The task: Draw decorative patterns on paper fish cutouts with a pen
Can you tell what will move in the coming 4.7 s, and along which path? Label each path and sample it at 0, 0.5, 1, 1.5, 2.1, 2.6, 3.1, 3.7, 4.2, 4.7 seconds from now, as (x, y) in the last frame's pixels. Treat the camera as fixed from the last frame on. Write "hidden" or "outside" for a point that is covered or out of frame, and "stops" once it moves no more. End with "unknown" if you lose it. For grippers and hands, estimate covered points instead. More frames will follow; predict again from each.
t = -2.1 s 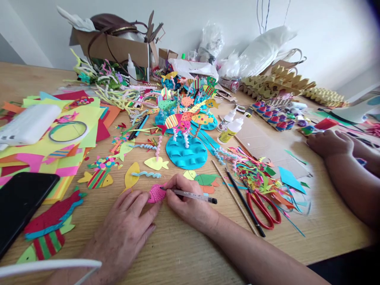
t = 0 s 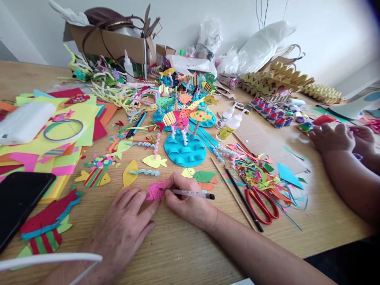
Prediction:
clear pen with black ends: (187, 193) (187, 192) (188, 193) (190, 190) (188, 193) (189, 192) (190, 191) (194, 187) (191, 187) (190, 187)

